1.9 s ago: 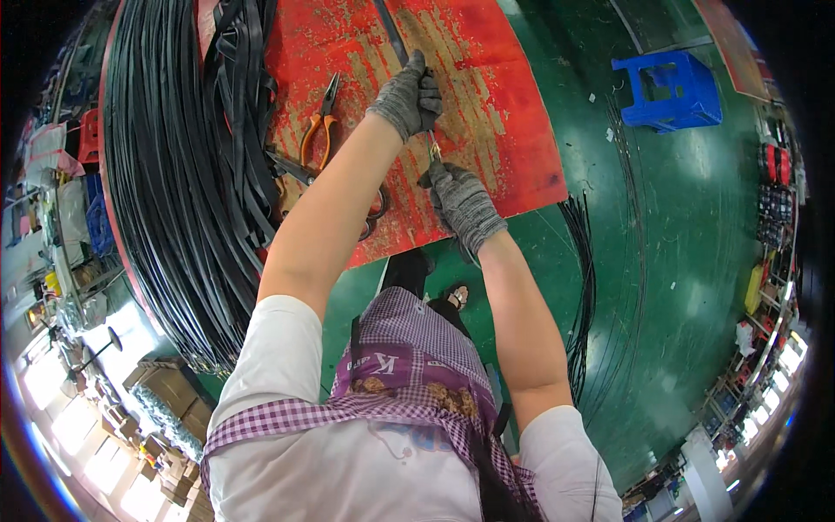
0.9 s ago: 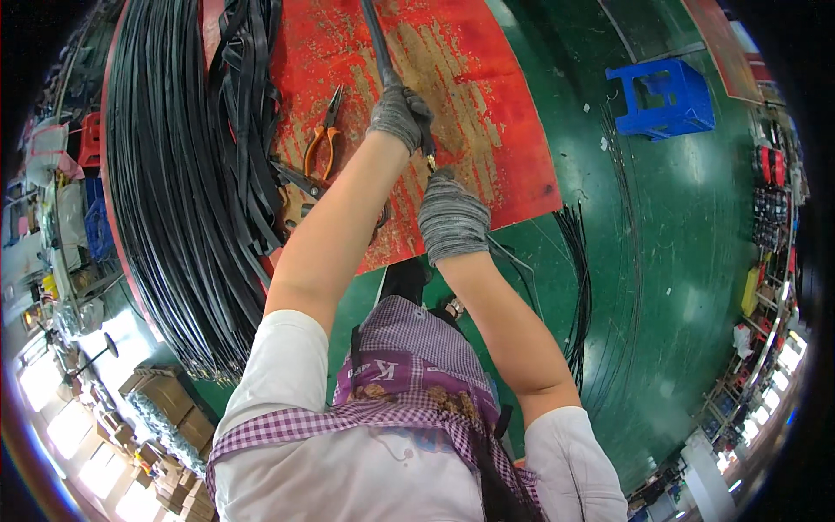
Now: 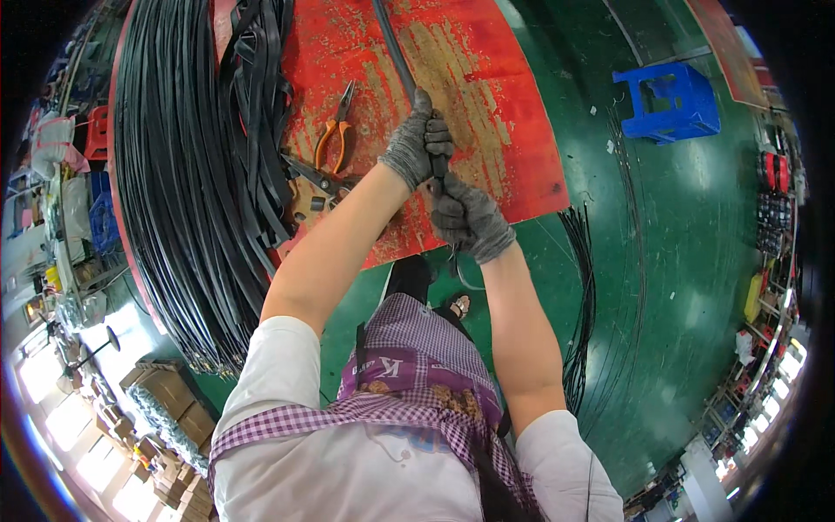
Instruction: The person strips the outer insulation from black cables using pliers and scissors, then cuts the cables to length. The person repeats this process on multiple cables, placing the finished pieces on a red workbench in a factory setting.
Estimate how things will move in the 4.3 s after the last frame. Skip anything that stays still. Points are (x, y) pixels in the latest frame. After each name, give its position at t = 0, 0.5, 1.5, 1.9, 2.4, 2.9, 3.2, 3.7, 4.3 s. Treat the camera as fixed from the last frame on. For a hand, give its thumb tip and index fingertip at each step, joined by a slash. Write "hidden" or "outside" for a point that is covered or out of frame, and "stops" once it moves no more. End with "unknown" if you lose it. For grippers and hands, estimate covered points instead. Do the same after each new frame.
orange-handled needle-nose pliers: (338, 125) (338, 125) (333, 128) (418, 154) (476, 277) (474, 247) (496, 247) (500, 229) (497, 226)
long black sleeved cable: (406, 78) (432, 109) (437, 78) (432, 106) (432, 143) (437, 146) (473, 153) (485, 153) (482, 150)
left hand: (419, 91)/(431, 118) (459, 138)/(465, 166) (483, 223)/(497, 216) (483, 226)/(481, 196) (466, 242)/(467, 206) (468, 243)/(467, 220) (473, 294)/(458, 273) (492, 268)/(468, 248) (488, 257)/(457, 247)
right hand: (430, 201)/(428, 205) (450, 219)/(449, 224) (345, 138)/(363, 142) (462, 195)/(460, 184) (504, 298)/(479, 280) (481, 256)/(476, 255) (495, 261)/(497, 257) (500, 245)/(501, 246) (497, 227)/(497, 234)

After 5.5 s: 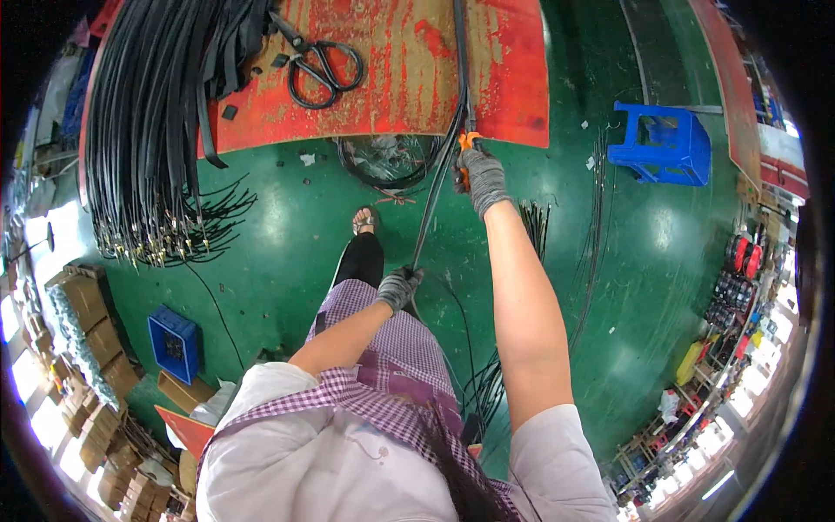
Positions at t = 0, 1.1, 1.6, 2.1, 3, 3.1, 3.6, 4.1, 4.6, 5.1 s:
orange-handled needle-nose pliers: (470, 136) (463, 140) (458, 140) (450, 133) (413, 86) (411, 82) (416, 80) (418, 75) (431, 92) (421, 91)
long black sleeved cable: (463, 72) (462, 69) (452, 71) (437, 46) (430, 23) (424, 19) (415, 24) (430, 19) (435, 33) (436, 23)
left hand: (423, 275)/(419, 274) (444, 249)/(442, 256) (431, 287)/(429, 288) (415, 271)/(418, 263) (389, 233)/(400, 238) (388, 206)/(401, 213) (352, 223)/(364, 228) (350, 244)/(361, 248) (361, 282)/(372, 284) (377, 286)/(387, 288)
right hand: (461, 154)/(459, 157) (454, 157)/(454, 154) (449, 156)/(447, 159) (444, 150)/(443, 147) (405, 118)/(401, 118) (412, 116)/(411, 112) (402, 117)/(401, 113) (404, 117)/(400, 111) (412, 133)/(407, 129) (410, 125)/(406, 122)

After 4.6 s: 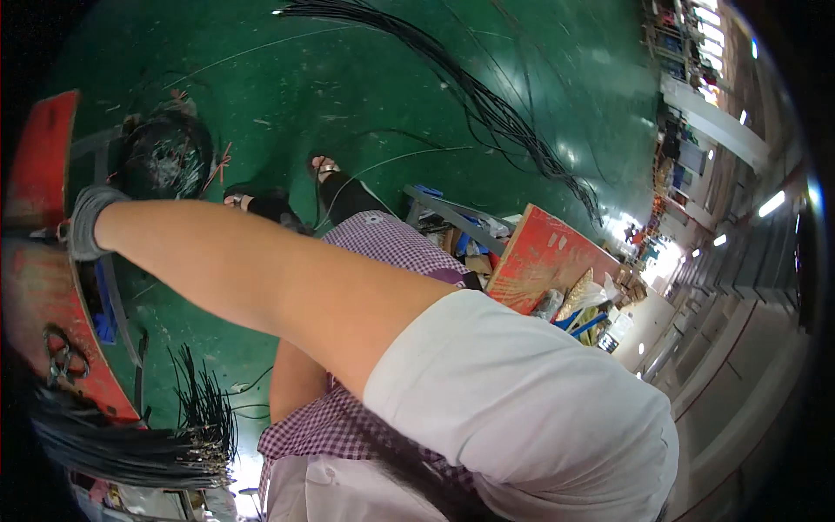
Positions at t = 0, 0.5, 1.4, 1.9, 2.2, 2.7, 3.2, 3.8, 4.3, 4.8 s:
orange-handled needle-nose pliers: (57, 232) (61, 237) (88, 203) (93, 207) (96, 193) (96, 191) (93, 194) (93, 195) (108, 179) (92, 195)
long black sleeved cable: (21, 231) hidden (27, 208) hidden hidden hidden hidden hidden hidden hidden
left hand: (266, 270)/(272, 255) (273, 253)/(280, 239) (270, 218)/(269, 211) (216, 214)/(220, 214) (235, 218)/(231, 212) (155, 236)/(155, 223) (197, 258)/(197, 247) (173, 291)/(174, 283) (150, 299)/(153, 290) (66, 213)/(72, 203)
right hand: (96, 242)/(96, 240) (90, 243)/(92, 239) (105, 210)/(111, 206) (104, 212)/(108, 209) (106, 206)/(118, 193) (111, 202)/(122, 191) (102, 203)/(117, 193) (103, 206)/(114, 201) (121, 189)/(124, 185) (97, 204)/(104, 201)

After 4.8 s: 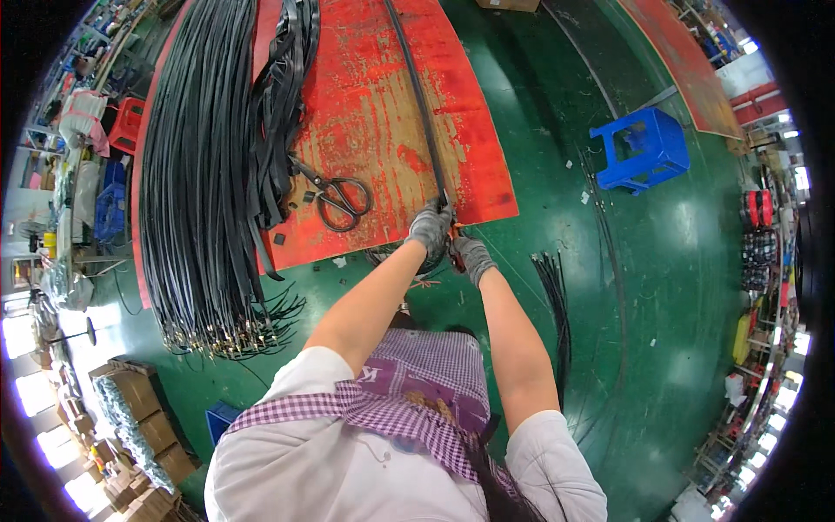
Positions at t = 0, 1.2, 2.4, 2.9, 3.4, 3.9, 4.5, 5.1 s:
orange-handled needle-nose pliers: (454, 231) (448, 185) (441, 186) (444, 189) (413, 163) (379, 149) stops
large black scissors: (330, 193) (330, 193) (330, 193) (330, 193) (330, 193) (334, 191) (469, 238) (487, 242)
long black sleeved cable: (423, 104) (419, 86) (405, 77) (406, 83) (398, 71) (382, 66) (408, 84) (414, 124)
left hand: (440, 208)/(439, 207) (436, 187)/(442, 189) (443, 199)/(440, 191) (430, 258)/(428, 254) (442, 267)/(438, 262) (444, 296)/(424, 270) (482, 257)/(478, 252) (459, 358)/(455, 350)
right hand: (449, 236)/(448, 239) (450, 202)/(453, 206) (444, 200)/(447, 207) (445, 205)/(442, 204) (411, 180)/(419, 176) (356, 221)/(350, 183) (469, 250)/(471, 239) (484, 248)/(483, 244)

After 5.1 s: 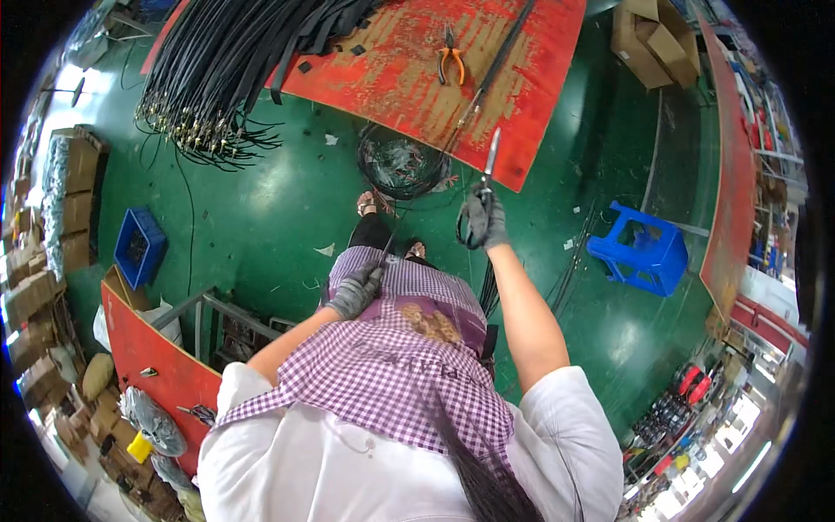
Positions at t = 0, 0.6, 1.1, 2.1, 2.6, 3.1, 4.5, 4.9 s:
large black scissors: (481, 193) (463, 170) (458, 178) (464, 155) (463, 153) (457, 159) (460, 152) (465, 152)
long black sleeved cable: (502, 52) (505, 47) (508, 49) (507, 40) (500, 48) (511, 28) (518, 7) (525, 12)
left hand: (383, 275)/(384, 267) (409, 228)/(411, 222) (412, 227)/(418, 220) (422, 194)/(426, 191) (434, 205)/(438, 206) (435, 207)/(440, 211) (437, 203)/(442, 209) (441, 203)/(444, 205)
right hand: (473, 198)/(475, 194) (457, 169)/(454, 170) (449, 180)/(450, 173) (463, 155)/(462, 155) (455, 155)/(454, 154) (472, 148)/(463, 154) (453, 157)/(456, 154) (457, 153)/(456, 152)

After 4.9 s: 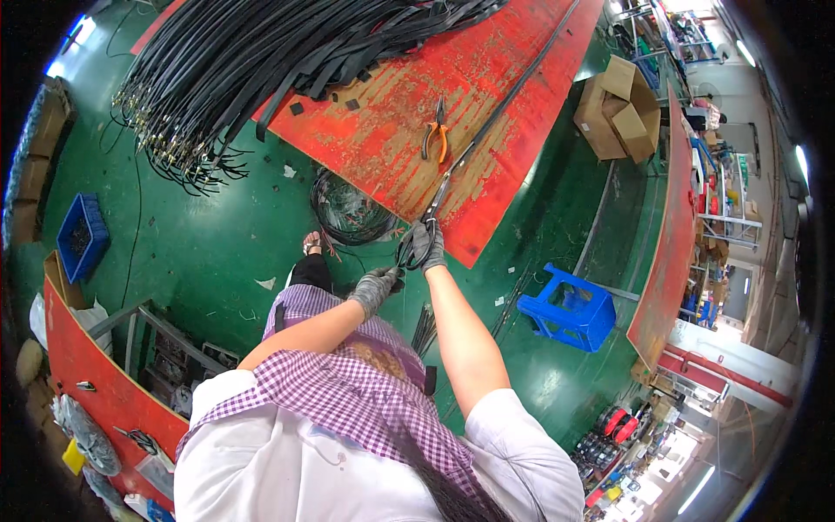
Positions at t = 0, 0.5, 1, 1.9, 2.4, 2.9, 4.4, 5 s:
large black scissors: (425, 223) (430, 216) (431, 216) (442, 253) (425, 283) (389, 152) (385, 130) (385, 130)
long black sleeved cable: (511, 95) (510, 90) (513, 89) (500, 97) (500, 100) (500, 99) outside outside
left hand: (396, 268)/(397, 268) (396, 269)/(399, 269) (395, 266)/(400, 267) (395, 262)/(398, 264) (388, 258)/(391, 261) (371, 260)/(373, 258) outside (243, 71)/(244, 78)
right hand: (417, 222)/(416, 221) (421, 213)/(421, 214) (427, 212)/(422, 214) (435, 253)/(432, 257) (412, 289)/(421, 275) (382, 168)/(395, 161) (444, 272)/(439, 272) (386, 265)/(389, 252)

